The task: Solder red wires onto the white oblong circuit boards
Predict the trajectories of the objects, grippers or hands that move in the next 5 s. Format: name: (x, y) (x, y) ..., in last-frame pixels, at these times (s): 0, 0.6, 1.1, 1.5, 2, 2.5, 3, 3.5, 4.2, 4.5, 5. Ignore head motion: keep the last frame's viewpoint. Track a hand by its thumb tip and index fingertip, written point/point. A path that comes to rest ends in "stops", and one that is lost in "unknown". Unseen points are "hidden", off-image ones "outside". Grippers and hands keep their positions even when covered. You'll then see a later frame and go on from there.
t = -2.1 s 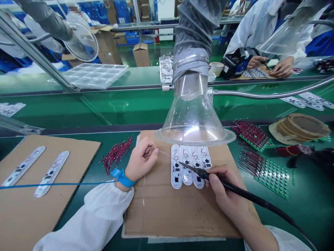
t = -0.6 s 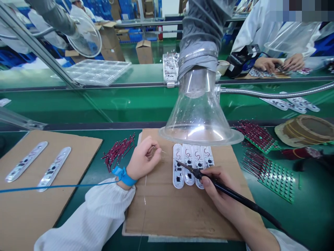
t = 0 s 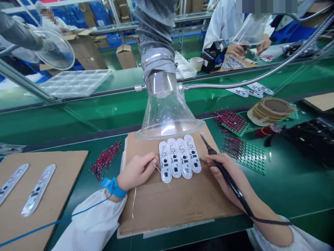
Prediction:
black soldering iron: (222, 169) (205, 167) (198, 170) (198, 170) (208, 165) (250, 178) (249, 184) (249, 184) (246, 184) (246, 184) (242, 191)
thin solder wire: (156, 166) (146, 148) (148, 149) (147, 148) (144, 149) (180, 161) (182, 162) (182, 162) (182, 162) (182, 162) (179, 166)
left hand: (156, 159)/(156, 167) (143, 147)/(143, 153) (144, 148)/(143, 153) (144, 147)/(144, 153) (143, 149)/(141, 152) (179, 157)/(180, 160) (182, 158)/(183, 162) (183, 159)/(183, 164) (183, 159)/(183, 165) (182, 160)/(182, 165) (180, 162)/(180, 168)
right hand: (210, 162)/(205, 158) (195, 166)/(195, 163) (187, 167)/(188, 166) (187, 167)/(187, 165) (200, 163)/(199, 161) (243, 171)/(240, 172) (238, 175)/(236, 178) (237, 176)/(234, 178) (236, 177)/(232, 178) (237, 178)/(233, 178) (232, 183)/(229, 184)

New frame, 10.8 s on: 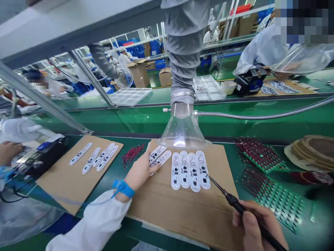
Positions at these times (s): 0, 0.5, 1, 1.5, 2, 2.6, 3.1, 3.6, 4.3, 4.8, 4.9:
black soldering iron: (249, 218) (244, 216) (220, 229) (232, 213) (241, 224) (239, 224) (237, 224) (230, 221) (228, 226) (222, 225) (222, 224)
thin solder wire: hidden hidden (204, 216) (167, 166) (165, 170) (167, 172) (167, 173) (167, 173) (163, 171) stops
white oblong circuit board: (157, 153) (164, 163) stops
white oblong circuit board: (162, 160) (171, 171) stops
left hand: (157, 163)/(151, 156) (164, 173)/(160, 170) (198, 210)/(202, 223) (165, 166)/(164, 166) (163, 169)/(162, 171) (165, 172)/(164, 173) (165, 173)/(164, 175) (165, 173)/(164, 175) (162, 172)/(161, 174) stops
right hand: (246, 211)/(239, 206) (230, 205)/(228, 195) (203, 220)/(203, 215) (218, 201)/(221, 192) (227, 209)/(226, 210) (223, 210)/(223, 210) (222, 209)/(221, 208) (217, 208)/(217, 207) (217, 213)/(216, 209) (210, 210)/(208, 209) (210, 210)/(208, 209)

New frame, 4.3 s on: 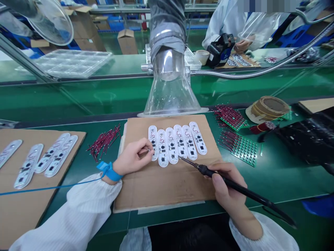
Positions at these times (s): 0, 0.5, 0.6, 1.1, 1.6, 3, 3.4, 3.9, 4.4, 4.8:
black soldering iron: (222, 179) (218, 180) (217, 179) (215, 178) (213, 178) (206, 181) (204, 179) (202, 179) (199, 172) (193, 172)
thin solder wire: (153, 150) (153, 151) (153, 151) (154, 150) (154, 152) (148, 155) (148, 155) (148, 155) (140, 148) (143, 152)
left hand: (151, 152)/(150, 154) (152, 152)/(150, 154) (152, 153)/(150, 154) (152, 153)/(151, 154) (152, 154)/(151, 155) (145, 156)/(145, 159) (144, 157)/(145, 159) (144, 157)/(144, 160) (137, 149)/(136, 152) (140, 152)/(139, 154)
right hand: (211, 172)/(210, 169) (205, 172)/(203, 171) (205, 172)/(203, 171) (204, 172)/(202, 171) (202, 172)/(200, 171) (196, 175)/(194, 173) (194, 175)/(193, 172) (192, 176)/(191, 171) (191, 170)/(188, 165) (185, 168)/(184, 165)

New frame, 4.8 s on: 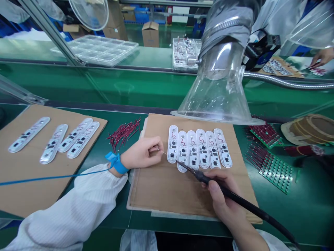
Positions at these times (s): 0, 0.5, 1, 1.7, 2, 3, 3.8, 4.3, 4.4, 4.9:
black soldering iron: (217, 186) (214, 185) (212, 185) (209, 185) (218, 182) (232, 179) (232, 165) (223, 165) stops
thin solder wire: (163, 153) (163, 152) (163, 152) (162, 152) (155, 141) hidden (167, 139) (170, 142) stops
left hand: (159, 152)/(159, 154) (159, 152)/(159, 154) (158, 153)/(158, 154) (157, 154)/(158, 155) (153, 144)/(154, 143) unknown
right hand: (207, 180)/(206, 176) (205, 180)/(204, 175) (203, 180)/(201, 175) (200, 182)/(197, 176) (209, 178)/(206, 171) (229, 176)/(224, 167) (224, 158)/(218, 158) (214, 160)/(211, 158) stops

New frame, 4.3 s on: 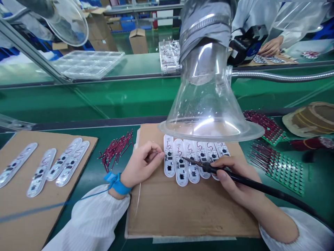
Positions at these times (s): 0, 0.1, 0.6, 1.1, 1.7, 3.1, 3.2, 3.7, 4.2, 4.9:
black soldering iron: (224, 174) (224, 173) (224, 175) (222, 174) (224, 174) (216, 167) (216, 167) (215, 167) (212, 167) (268, 168)
thin solder wire: (164, 154) (164, 154) (164, 154) (163, 153) (157, 146) (163, 151) (163, 151) (160, 151) (161, 152) hidden
brown cardboard work mat: (192, 181) (192, 181) (192, 181) (192, 181) (192, 181) (192, 181) (192, 181) (192, 181) (192, 181) (198, 185)
left hand: (162, 153)/(160, 156) (163, 153)/(160, 156) (162, 154)/(160, 157) (161, 153)/(159, 156) (156, 147)/(154, 149) (160, 152)/(158, 157) (160, 152)/(158, 156) (158, 152)/(155, 156) (159, 152)/(156, 156) (148, 143)/(147, 146)
right hand: (214, 169)/(211, 166) (213, 169)/(210, 166) (214, 169)/(211, 167) (211, 171)/(207, 167) (214, 170)/(211, 167) (203, 162)/(201, 161) (203, 162)/(201, 161) (203, 163)/(200, 160) (198, 163)/(197, 160) (247, 157)/(233, 152)

